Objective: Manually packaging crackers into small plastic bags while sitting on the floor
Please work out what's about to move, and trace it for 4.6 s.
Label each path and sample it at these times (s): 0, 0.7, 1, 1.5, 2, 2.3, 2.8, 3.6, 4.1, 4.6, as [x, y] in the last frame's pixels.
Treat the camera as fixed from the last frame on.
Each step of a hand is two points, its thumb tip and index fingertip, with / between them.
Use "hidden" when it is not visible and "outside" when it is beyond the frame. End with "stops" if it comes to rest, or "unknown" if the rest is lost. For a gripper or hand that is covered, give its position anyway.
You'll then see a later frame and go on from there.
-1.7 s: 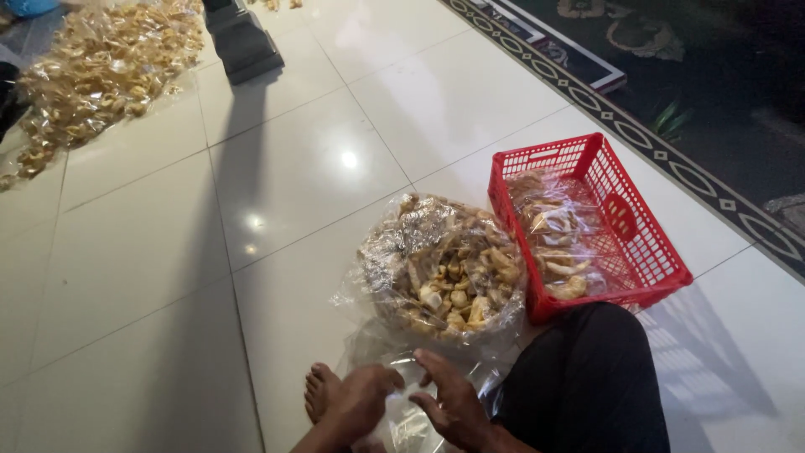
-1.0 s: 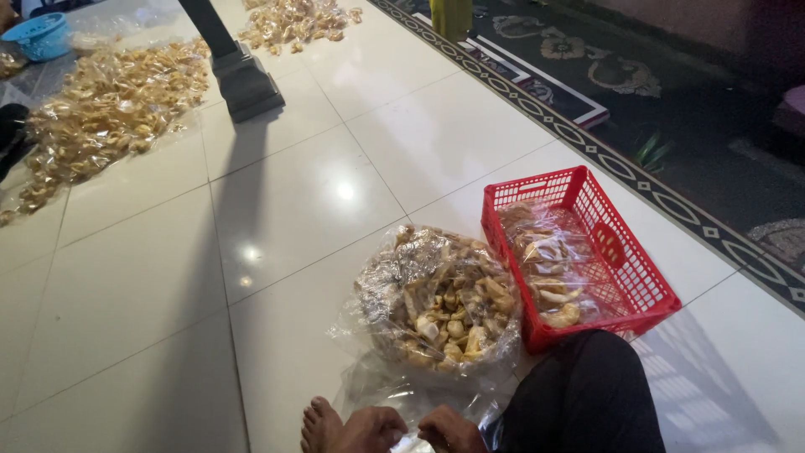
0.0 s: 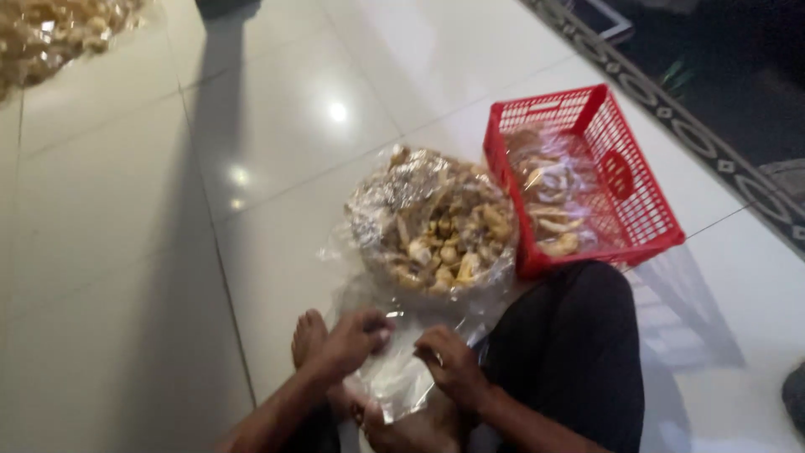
small clear plastic bag: [400, 371] [398, 362] [393, 355] [404, 350] [406, 358] [409, 358] [412, 357] [402, 389] [406, 383] [411, 379]
left hand: [385, 337]/[391, 333] [388, 300]/[395, 297] [365, 277]/[366, 271] [390, 301]/[390, 267] [404, 309]/[412, 297] [406, 313]/[419, 300] [405, 304]/[412, 295] [378, 359]/[375, 358] [385, 375]/[374, 366] [397, 372]/[401, 341]
right hand: [417, 351]/[418, 349] [410, 340]/[412, 307] [426, 334]/[425, 331] [440, 323]/[440, 323] [423, 329]/[430, 309] [438, 311]/[435, 317] [445, 309]/[444, 314] [429, 413]/[424, 378] [437, 371]/[435, 353] [428, 358]/[429, 356]

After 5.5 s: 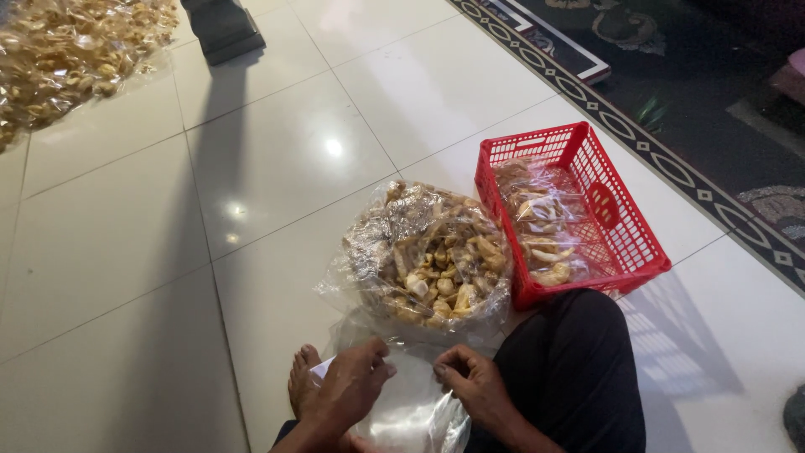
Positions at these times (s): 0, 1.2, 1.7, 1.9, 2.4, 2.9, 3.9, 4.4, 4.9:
small clear plastic bag: [415, 405] [420, 406] [418, 413] [422, 402] [417, 416] [421, 407] [423, 404] [433, 383] [422, 390]
left hand: [395, 367]/[387, 364] [405, 375]/[397, 384] [413, 382]/[407, 391] [398, 365]/[393, 375] [400, 395]/[405, 403] [400, 357]/[399, 346] [416, 371]/[416, 367] [413, 378]/[416, 361] [413, 375]/[401, 378]
right hand: [437, 369]/[437, 370] [430, 375]/[430, 352] [428, 378]/[421, 370] [448, 369]/[442, 365] [424, 390]/[420, 355] [448, 353]/[447, 357] [424, 364]/[434, 372] [449, 332]/[448, 338] [428, 365]/[430, 366]

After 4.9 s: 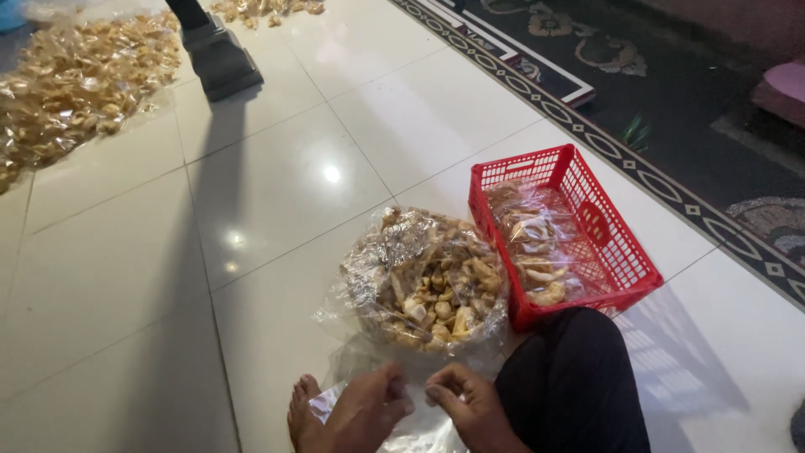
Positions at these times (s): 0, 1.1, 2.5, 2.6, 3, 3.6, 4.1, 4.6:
small clear plastic bag: [421, 419] [422, 425] [423, 433] [420, 436] [426, 430] [431, 431] [419, 427] [415, 424]
left hand: [412, 404]/[400, 407] [404, 405]/[416, 400] [405, 393]/[400, 392] [405, 391]/[402, 388] [411, 389]/[407, 390] [421, 400]/[429, 379] [388, 358]/[389, 344] [385, 352]/[383, 340]
right hand: [427, 393]/[430, 394] [432, 403]/[442, 411] [437, 380]/[437, 382] [441, 381]/[441, 380] [446, 378]/[447, 354] [451, 365]/[449, 365] [457, 402]/[451, 390] [425, 432]/[424, 421]

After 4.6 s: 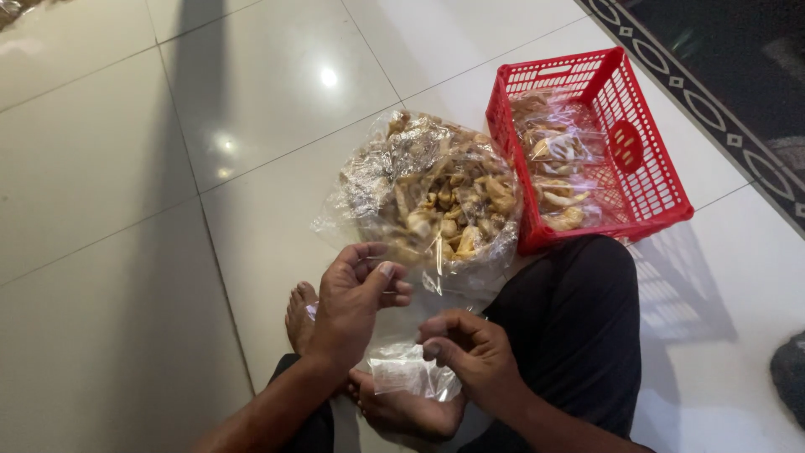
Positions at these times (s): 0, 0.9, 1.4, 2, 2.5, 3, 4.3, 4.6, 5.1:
small clear plastic bag: [418, 337] [438, 359] [445, 360] [444, 354] [430, 324] [451, 348] [459, 357] [457, 354] [458, 364]
left hand: [391, 265]/[388, 252] [450, 333]/[453, 322] [456, 325]/[450, 301] [456, 330]/[466, 308] [410, 299]/[364, 207] [447, 325]/[453, 265] [468, 376]/[496, 340] [457, 366]/[463, 350] [456, 397]/[447, 360]
right hand: [426, 345]/[425, 335] [468, 331]/[464, 339] [486, 326]/[478, 332] [477, 321]/[470, 322] [492, 278]/[493, 281] [487, 316]/[475, 320] [481, 337]/[479, 346] [473, 330]/[478, 344] [466, 326]/[472, 329]

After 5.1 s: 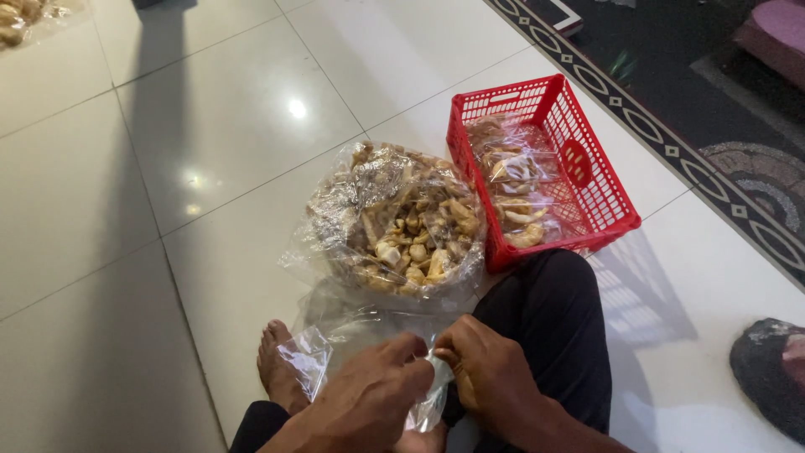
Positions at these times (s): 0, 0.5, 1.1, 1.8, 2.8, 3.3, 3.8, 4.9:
small clear plastic bag: [430, 390] [424, 395] [418, 392] [409, 369] [406, 363] [406, 354] [404, 364] [397, 379]
long golden cracker: hidden hidden hidden hidden hidden [425, 232] [435, 243] [414, 315]
left hand: [430, 425]/[419, 387] [399, 387]/[406, 377] [380, 400]/[391, 395] [387, 395]/[382, 394] [385, 381]/[385, 376] [374, 365]/[378, 361] [362, 341]/[367, 346] [379, 344]/[376, 342]
right hand: [436, 350]/[442, 352] [433, 392]/[428, 370] [433, 390]/[433, 387] [420, 256]/[421, 241] [429, 214]/[419, 200] [433, 236]/[436, 193] [455, 249]/[460, 203] [438, 333]/[444, 312]

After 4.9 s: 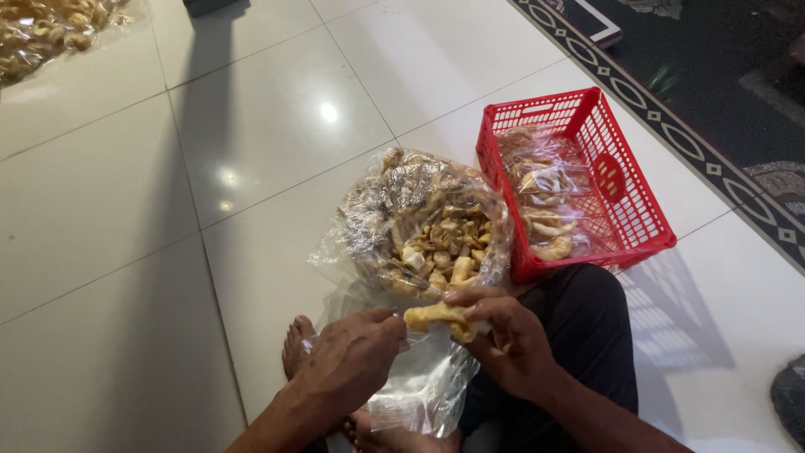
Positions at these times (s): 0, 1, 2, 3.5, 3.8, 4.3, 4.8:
small clear plastic bag: [418, 380] [428, 379] [418, 379] [416, 378] [417, 380] [421, 369] [410, 363]
long golden cracker: [439, 318] [433, 333] [436, 312] [432, 320] [429, 333] [429, 330] [411, 325]
left hand: [402, 345]/[399, 342] [406, 342]/[409, 342] [424, 338]/[419, 297] [426, 339]/[427, 301] [427, 335]/[429, 299] [402, 323]/[405, 297] [383, 302]/[383, 269]
right hand: [461, 337]/[468, 317] [444, 343]/[432, 310] [437, 324]/[446, 289] [436, 342]/[443, 313] [446, 343]/[438, 336] [464, 329]/[457, 311] [445, 330]/[435, 317]

